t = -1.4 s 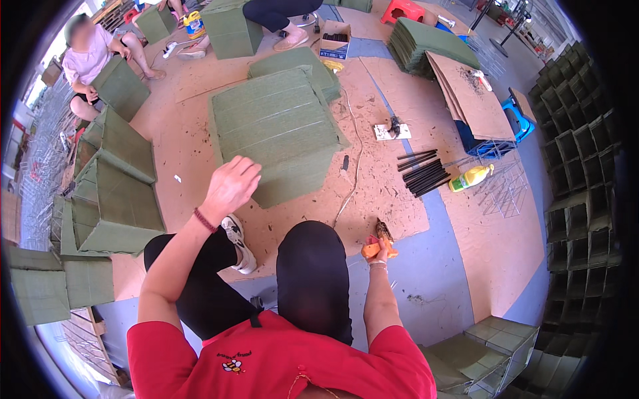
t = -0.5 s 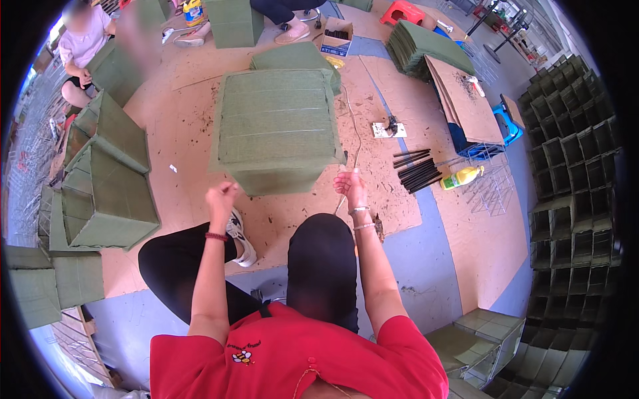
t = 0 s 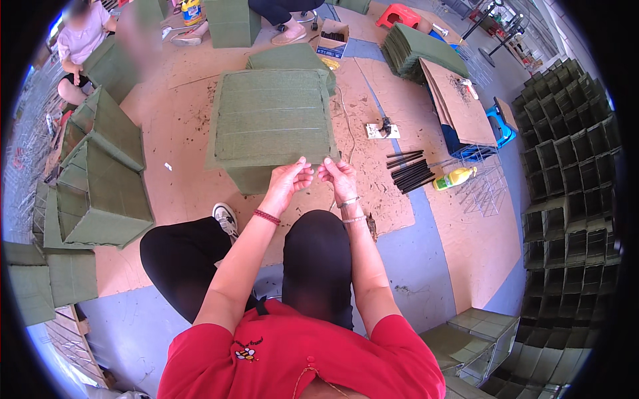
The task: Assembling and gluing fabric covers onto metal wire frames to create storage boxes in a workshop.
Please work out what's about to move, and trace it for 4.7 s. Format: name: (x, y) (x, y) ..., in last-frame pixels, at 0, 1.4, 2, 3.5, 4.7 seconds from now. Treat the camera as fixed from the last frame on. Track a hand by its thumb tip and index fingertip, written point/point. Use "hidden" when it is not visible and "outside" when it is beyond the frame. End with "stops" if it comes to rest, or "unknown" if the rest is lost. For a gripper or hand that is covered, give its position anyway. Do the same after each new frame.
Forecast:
left hand: (303, 159)/(310, 167) (294, 159)/(298, 163) (302, 156)/(307, 161) (268, 160)/(274, 165) (255, 160)/(259, 167)
right hand: (327, 160)/(323, 164) (305, 158)/(304, 163) (313, 154)/(313, 158) (278, 157)/(274, 168) (267, 160)/(266, 163)

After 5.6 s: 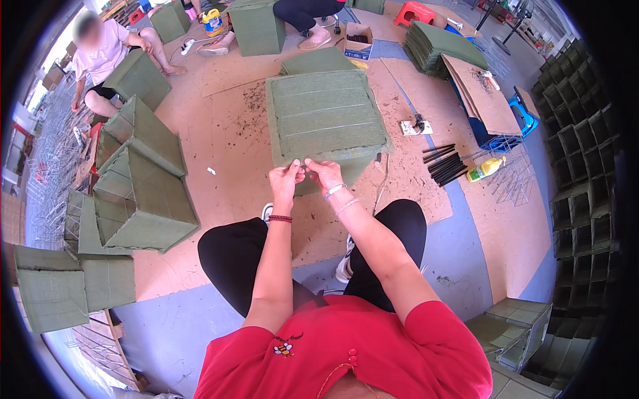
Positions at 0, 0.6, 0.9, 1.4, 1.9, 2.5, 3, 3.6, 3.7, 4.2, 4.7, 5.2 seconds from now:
left hand: (297, 160)/(301, 167) (287, 163)/(289, 166) (293, 159)/(294, 163) (282, 162)/(284, 163) (285, 163)/(287, 165) (289, 163)/(289, 168) (287, 161)/(288, 168) (285, 160)/(286, 165) (285, 161)/(286, 166) stops
right hand: (306, 159)/(307, 164) (299, 162)/(300, 166) (304, 157)/(304, 164) (286, 162)/(288, 168) (293, 158)/(294, 164) (299, 158)/(301, 163) (303, 157)/(303, 162) (319, 153)/(322, 159) (322, 153)/(324, 160) (329, 152)/(337, 158) (342, 151)/(350, 159) (355, 149)/(358, 157)

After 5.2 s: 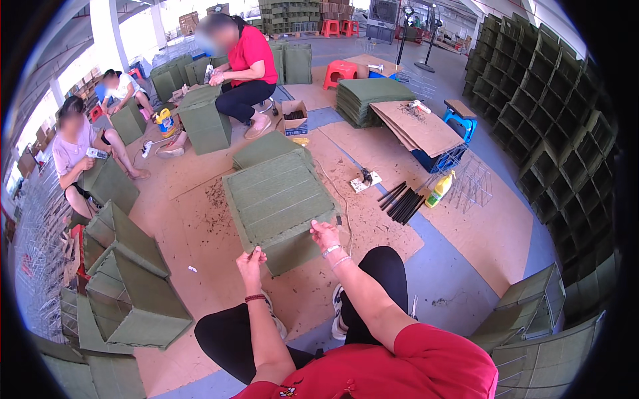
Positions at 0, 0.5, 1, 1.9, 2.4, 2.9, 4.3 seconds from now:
green fabric-covered box: (281, 206) (283, 207) (281, 207) (286, 208) (285, 212) (249, 220) (249, 220)
orange hot glue gun: hidden hidden hidden hidden hidden (363, 275) (387, 276)
left hand: (258, 247)/(261, 250) (254, 248)/(258, 252) (255, 248)/(258, 252) (266, 251)/(256, 245) (283, 261)/(279, 259) (255, 273)/(257, 266) (268, 278)/(268, 275)
right hand: (312, 220)/(317, 226) (324, 214)/(328, 221) (332, 212)/(333, 216) (337, 215)/(338, 210) (342, 203)/(340, 200) (372, 265)/(372, 268) (379, 279)/(382, 278)

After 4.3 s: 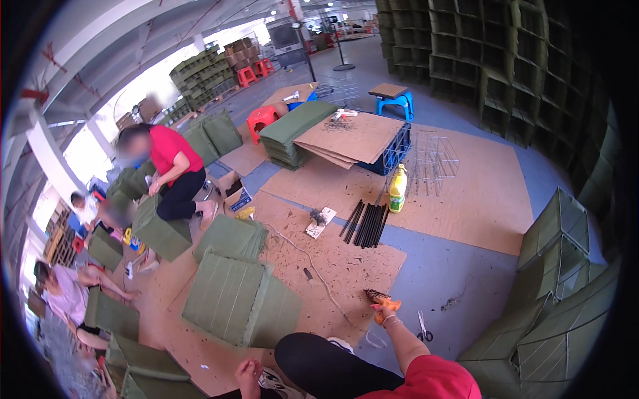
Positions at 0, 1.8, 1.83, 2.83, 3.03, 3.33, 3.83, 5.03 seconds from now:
green fabric-covered box: (238, 302) (260, 278) stops
orange hot glue gun: (382, 302) (296, 340) (295, 341) stops
left hand: (252, 363)/(252, 360) (255, 345)/(261, 345) stops
right hand: (377, 308)/(380, 306) (302, 353)/(304, 351) (300, 354)/(303, 352) (296, 361)/(299, 360) stops

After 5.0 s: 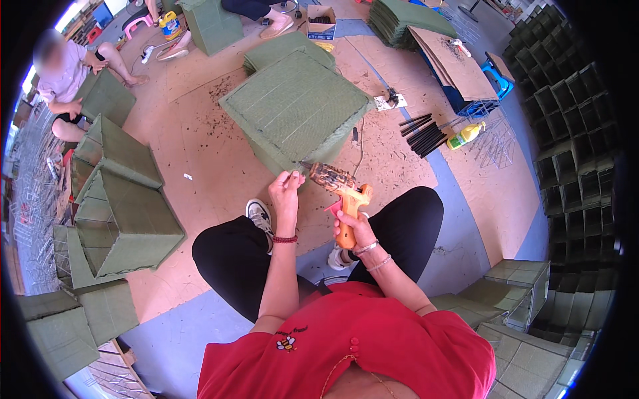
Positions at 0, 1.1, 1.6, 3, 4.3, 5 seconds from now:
orange hot glue gun: (345, 194) (347, 188) (372, 164) (395, 151) (371, 165) (365, 171)
right hand: (340, 212)/(340, 212) (343, 204)/(341, 205) (365, 173)/(363, 176) (387, 151)/(384, 153) (365, 171)/(362, 174) (360, 179)/(357, 182)

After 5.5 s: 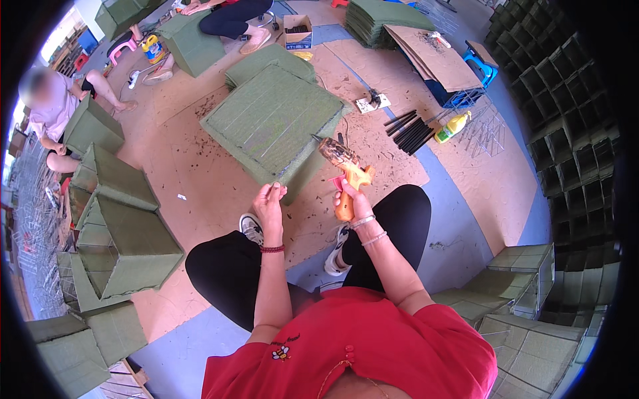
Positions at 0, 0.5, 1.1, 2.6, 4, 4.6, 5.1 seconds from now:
green fabric-covered box: (275, 128) (273, 127) (271, 129) (261, 133) (300, 119) (303, 124) (307, 124)
orange hot glue gun: (349, 172) (338, 182) (424, 124) (388, 213) hidden hidden (382, 187)
left hand: (276, 184)/(279, 189) (274, 184)/(279, 188) (272, 185)/(276, 187) (284, 269)/(279, 266) (306, 159)/(298, 141) (272, 181)/(277, 187) (271, 175)/(282, 175)
right hand: (343, 182)/(340, 185) (334, 189)/(332, 191) (410, 118)/(404, 118) (379, 220)/(378, 224) (292, 114)/(306, 91) (300, 121)/(323, 87) (311, 109)/(335, 83)

